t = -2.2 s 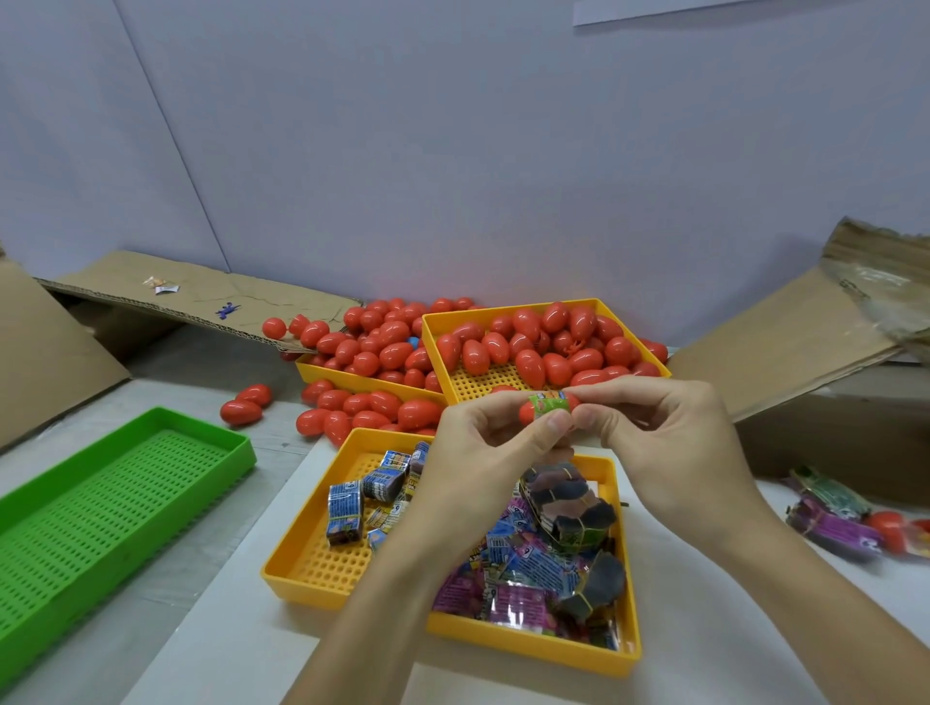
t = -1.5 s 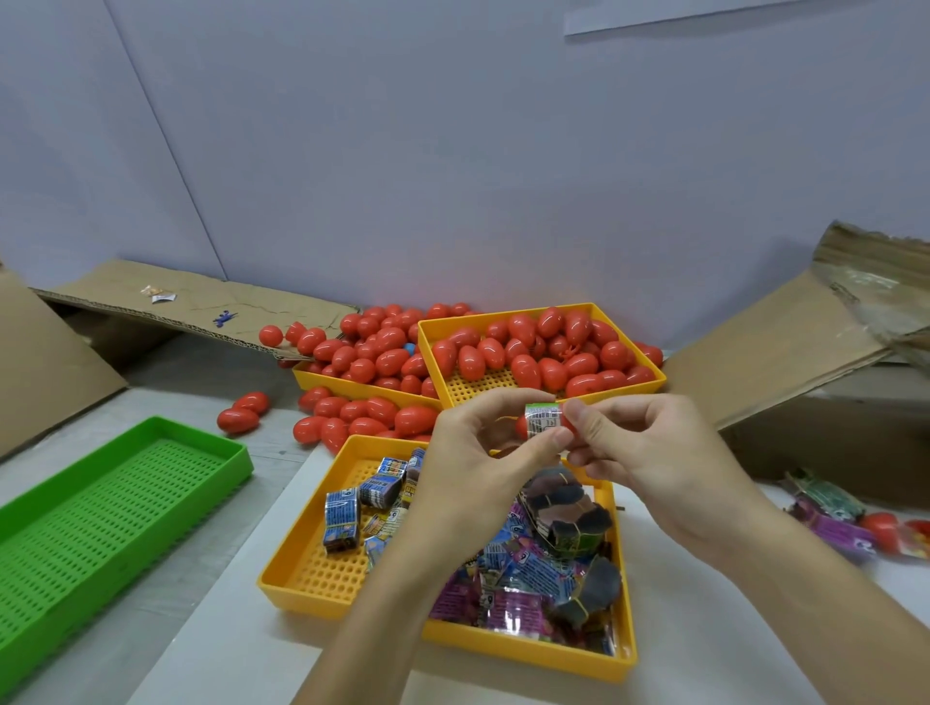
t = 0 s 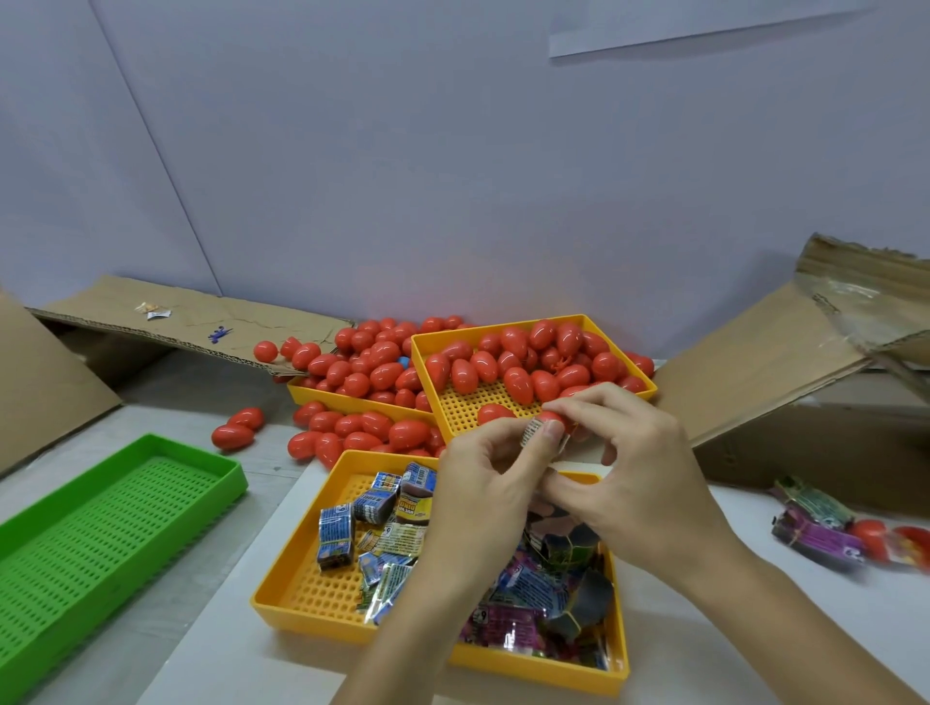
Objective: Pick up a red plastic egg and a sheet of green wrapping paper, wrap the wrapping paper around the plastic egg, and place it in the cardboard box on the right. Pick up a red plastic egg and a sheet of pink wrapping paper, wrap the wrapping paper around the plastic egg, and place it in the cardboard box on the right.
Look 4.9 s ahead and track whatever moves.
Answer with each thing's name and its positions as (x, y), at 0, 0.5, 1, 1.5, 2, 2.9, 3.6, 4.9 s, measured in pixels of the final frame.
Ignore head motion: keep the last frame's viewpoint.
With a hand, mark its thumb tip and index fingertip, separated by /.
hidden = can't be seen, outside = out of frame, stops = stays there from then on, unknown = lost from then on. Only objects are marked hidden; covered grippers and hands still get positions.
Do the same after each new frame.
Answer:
red plastic egg: (548, 430) (550, 433) (533, 438) (538, 429) (522, 416) outside hidden hidden
green printed wrapper: (538, 433) (540, 434) (532, 429) (546, 427) (537, 417) outside hidden hidden
left hand: (555, 424)/(570, 438) (552, 424)/(580, 442) (554, 427)/(537, 424) (555, 426)/(552, 427) (542, 419)/(536, 411) (837, 257)/(835, 273) (506, 348)/(501, 385) (483, 527)/(473, 507)
right hand: (527, 464)/(534, 406) (536, 468)/(535, 416) (538, 465)/(534, 390) (537, 458)/(542, 410) (673, 451)/(656, 437) (674, 443)/(657, 437) (664, 452)/(638, 454) (663, 460)/(637, 458)

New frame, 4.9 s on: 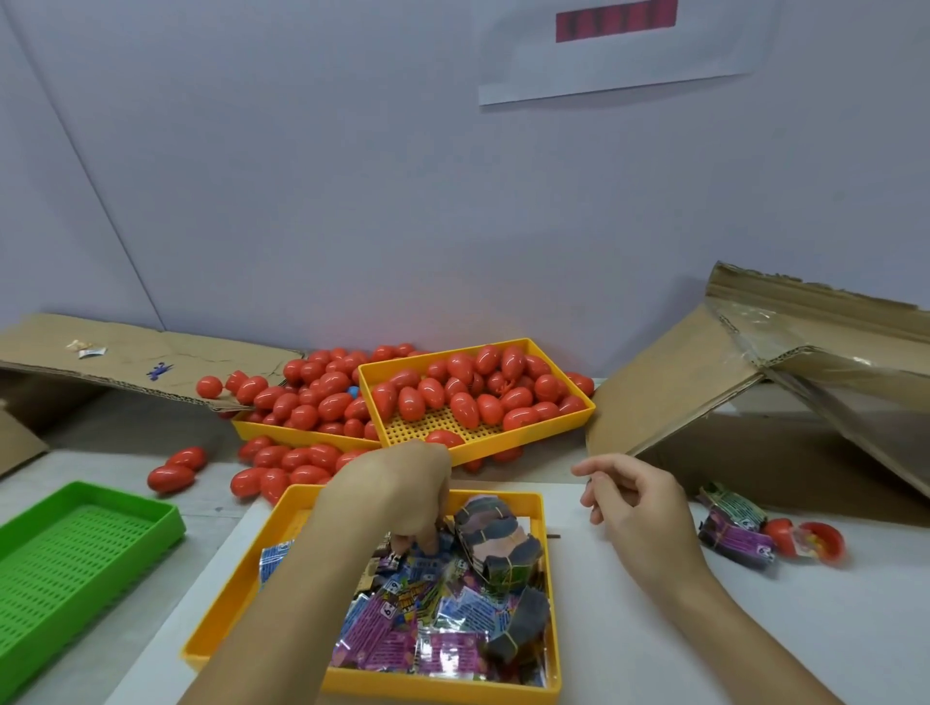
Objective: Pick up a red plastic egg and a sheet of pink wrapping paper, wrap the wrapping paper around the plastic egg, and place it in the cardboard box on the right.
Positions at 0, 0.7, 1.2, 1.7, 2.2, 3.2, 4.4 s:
pink printed wrapper: hidden (519, 468) (560, 482) (571, 478) (560, 472) (576, 465) (591, 447)
left hand: (428, 553)/(419, 534) (510, 430)/(508, 452) (547, 447)/(546, 471) (578, 481)/(573, 466) (549, 449)/(569, 453) (562, 451)/(565, 450) (578, 454)/(584, 463)
right hand: (597, 474)/(573, 474) (592, 466)/(569, 471) (568, 473)/(554, 471) (574, 463)/(554, 476) (573, 468)/(549, 473) (591, 470)/(573, 460) (603, 443)/(605, 467)

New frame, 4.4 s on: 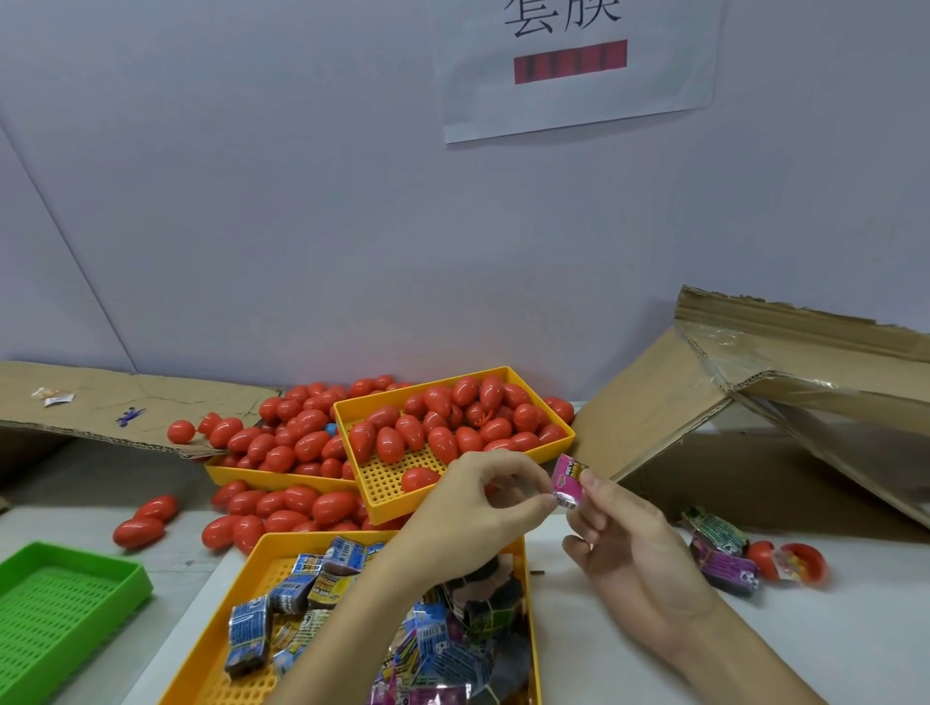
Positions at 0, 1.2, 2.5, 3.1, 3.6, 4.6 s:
red plastic egg: (420, 480) (420, 480) (420, 480) (424, 476) (480, 459) (551, 496)
pink printed wrapper: (568, 481) (539, 528) (540, 547) (571, 495) (582, 483) (568, 474)
left hand: (555, 489)/(561, 498) (520, 510)/(526, 524) (518, 525)/(524, 539) (426, 468)/(436, 456) (474, 430)/(501, 415) (557, 486)/(559, 482)
right hand: (579, 477)/(583, 501) (530, 535)/(527, 506) (534, 558)/(528, 563) (575, 486)/(564, 513) (592, 477)/(576, 491) (585, 484)/(570, 482)

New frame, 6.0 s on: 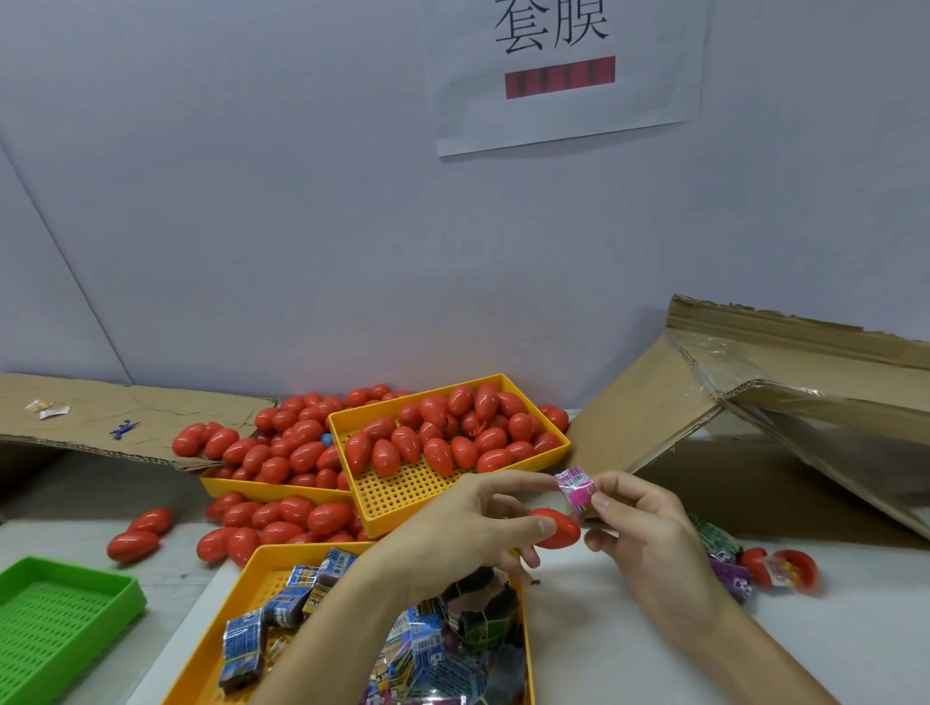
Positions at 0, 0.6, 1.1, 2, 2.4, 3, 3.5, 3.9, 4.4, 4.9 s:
red plastic egg: (554, 529) (554, 526) (556, 533) (542, 500) (541, 494) (548, 490) stops
pink printed wrapper: (575, 490) (573, 503) (569, 519) (556, 489) stops
left hand: (556, 521)/(567, 479) (556, 521)/(536, 495) (560, 522)/(563, 499) (547, 492)/(547, 480) (548, 489)/(544, 472) (552, 483)/(550, 464) (548, 489)/(548, 470) (551, 492)/(546, 466) (555, 497)/(551, 480) (557, 492)/(556, 464)
right hand: (591, 497)/(564, 500) (589, 509)/(564, 520) (580, 522)/(558, 536) (576, 499)/(562, 501) (572, 500)/(577, 473) (571, 496)/(555, 478) stops

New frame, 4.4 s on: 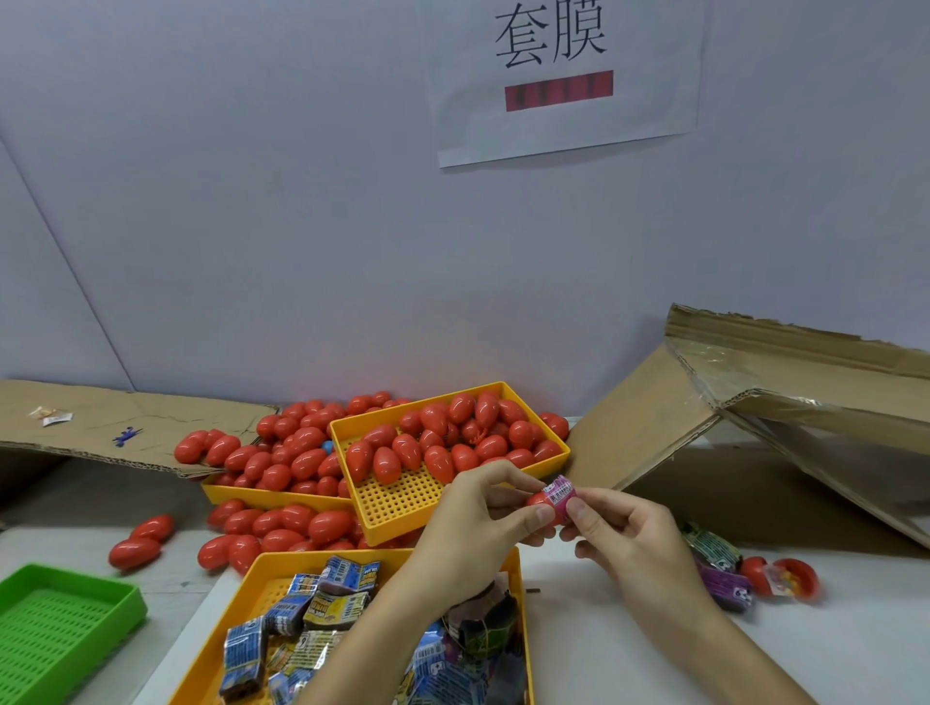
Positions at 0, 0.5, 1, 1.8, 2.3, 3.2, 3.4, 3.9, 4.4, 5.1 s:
pink printed wrapper: (559, 497) (559, 493) (556, 498) (568, 510) (569, 511) (556, 493) (554, 486) (560, 491) (545, 507) (542, 507)
left hand: (555, 505)/(550, 488) (557, 501)/(556, 472) (554, 496)/(552, 487) (566, 511)/(555, 480) (568, 516)/(551, 490) (555, 498)/(548, 476) (552, 487)/(548, 473) (557, 486)/(556, 490) (560, 496)/(571, 526) (568, 507)/(566, 538)
right hand: (573, 507)/(556, 490) (574, 508)/(558, 484) (568, 510)/(554, 486) (569, 497)/(558, 501) (574, 494)/(559, 496) (554, 519)/(559, 473) (534, 522)/(565, 466) (533, 531)/(556, 469) (531, 553)/(538, 499) (524, 553)/(534, 495)

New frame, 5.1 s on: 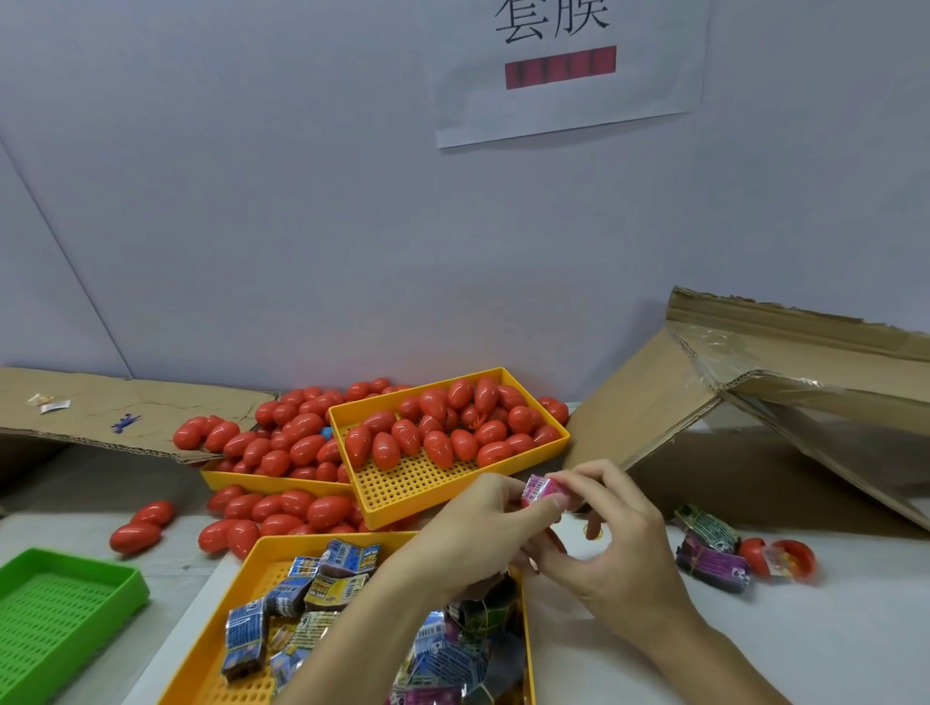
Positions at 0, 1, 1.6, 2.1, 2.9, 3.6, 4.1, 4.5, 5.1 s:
red plastic egg: (549, 497) (558, 483) (556, 488) (555, 491) (558, 494) (558, 495) (522, 457) (545, 416) (879, 372)
pink printed wrapper: (542, 490) (552, 478) (550, 485) (545, 491) (552, 489) (558, 495) (522, 451) (544, 396) (866, 370)
left hand: (568, 490)/(566, 520) (569, 472)/(575, 491) (565, 479)/(570, 494) (574, 481)/(578, 499) (566, 482)/(572, 514) (549, 465)/(568, 503) (515, 443)/(553, 461) (561, 391)/(548, 404) (689, 313)/(695, 338)
right hand: (524, 535)/(534, 478) (537, 507)/(550, 472) (532, 515)/(548, 461) (531, 520)/(548, 467) (533, 519)/(551, 475) (534, 521)/(551, 470) (547, 499)/(564, 430) (560, 485)/(544, 459) (569, 492)/(543, 478)

